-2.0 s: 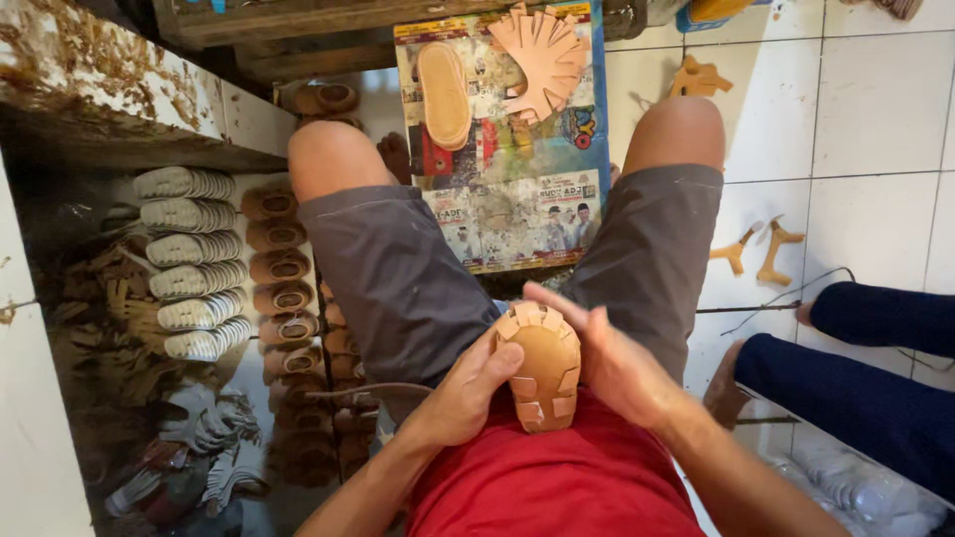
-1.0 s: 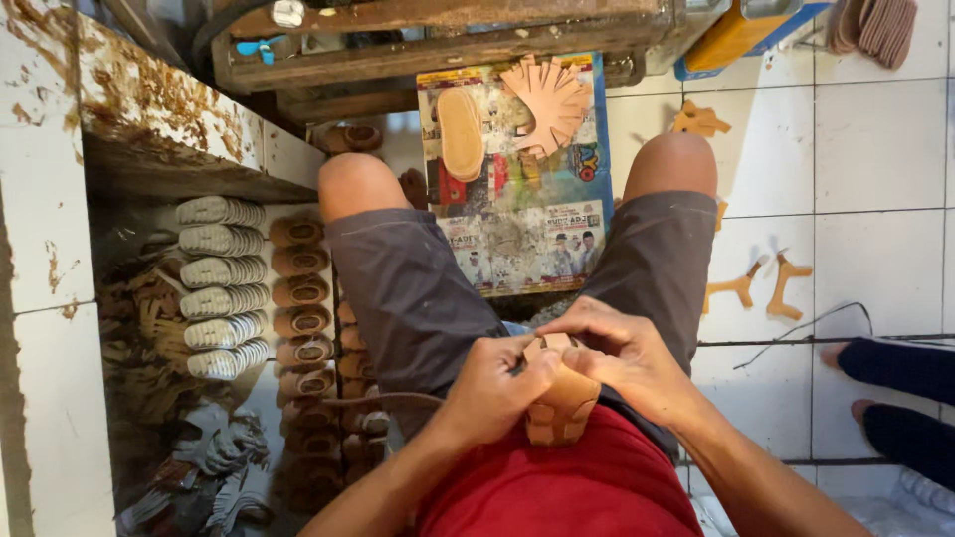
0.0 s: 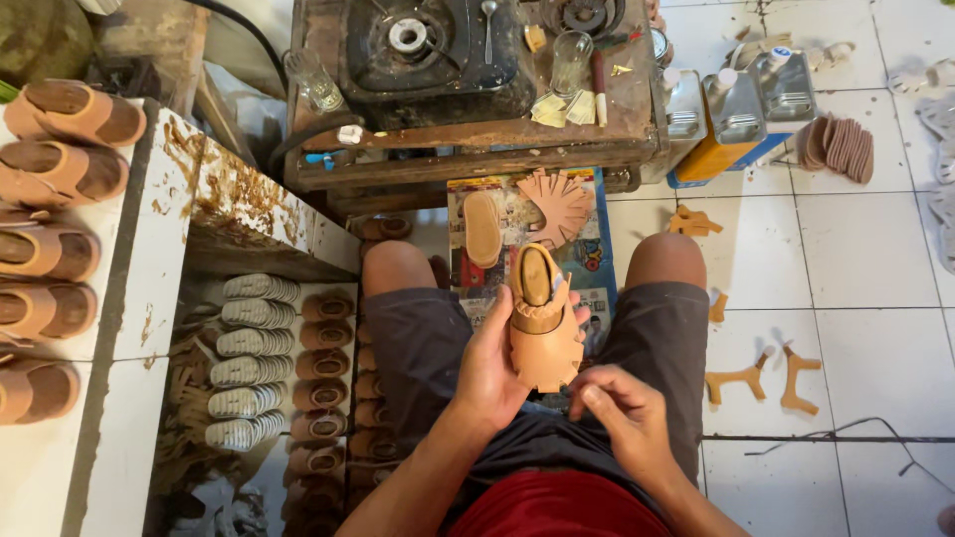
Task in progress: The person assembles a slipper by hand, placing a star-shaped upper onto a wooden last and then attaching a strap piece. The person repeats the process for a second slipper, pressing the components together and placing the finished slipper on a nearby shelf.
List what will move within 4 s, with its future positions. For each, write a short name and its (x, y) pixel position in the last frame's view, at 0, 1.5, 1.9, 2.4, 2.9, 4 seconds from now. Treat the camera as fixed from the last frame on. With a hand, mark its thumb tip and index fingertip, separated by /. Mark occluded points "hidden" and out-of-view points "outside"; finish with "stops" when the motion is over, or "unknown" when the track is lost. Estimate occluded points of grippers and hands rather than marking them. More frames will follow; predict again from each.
tan leather slipper on a last: (543, 325) (572, 349) (339, 350) outside (16, 454) (16, 454)
brown wooden shoe last: hidden hidden outside outside outside (562, 332)
brown wooden shoe last: hidden hidden outside outside outside (501, 293)
left hand: (498, 289)/(558, 285) (572, 378)/(538, 305) (332, 384)/(269, 340) outside outside (505, 304)/(504, 280)
right hand: (588, 388)/(576, 384) (587, 295)/(572, 289) (503, 307)/(490, 287) (494, 293)/(490, 289) (492, 305)/(492, 294) (560, 282)/(544, 283)

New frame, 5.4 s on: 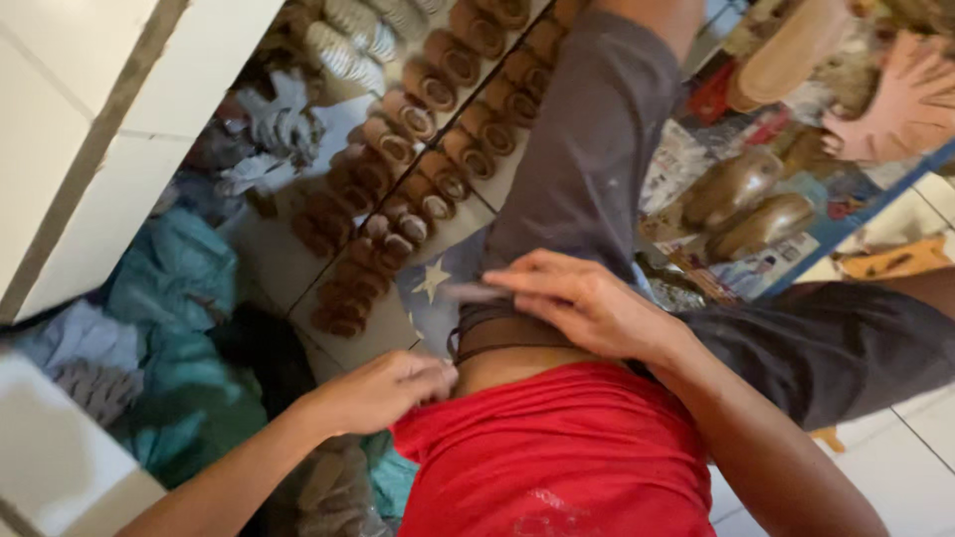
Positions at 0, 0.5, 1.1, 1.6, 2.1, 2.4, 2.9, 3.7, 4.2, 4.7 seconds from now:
brown wooden shoe last: (761, 227) (761, 227) (761, 227) (761, 227) (761, 227) (761, 227) (772, 220) (801, 197) (866, 139) (841, 219)
tan oval insole: (791, 49) (791, 49) (791, 49) (791, 49) (791, 49) (791, 49) (797, 47) (806, 39) (839, 102) (843, 158)
left hand: (454, 379)/(443, 394) (442, 341)/(449, 351) (474, 332)/(476, 314) (629, 377)/(626, 355) (574, 362)/(576, 353) (586, 366)/(604, 353) outside outside (945, 206)/outside outside
right hand: (522, 310)/(490, 280) (489, 357)/(471, 343) (551, 308)/(544, 281) (657, 388)/(657, 346) (676, 364)/(667, 341) (679, 366)/(676, 338) (795, 194)/(927, 139) (954, 181)/(925, 172) outside (892, 294)/outside

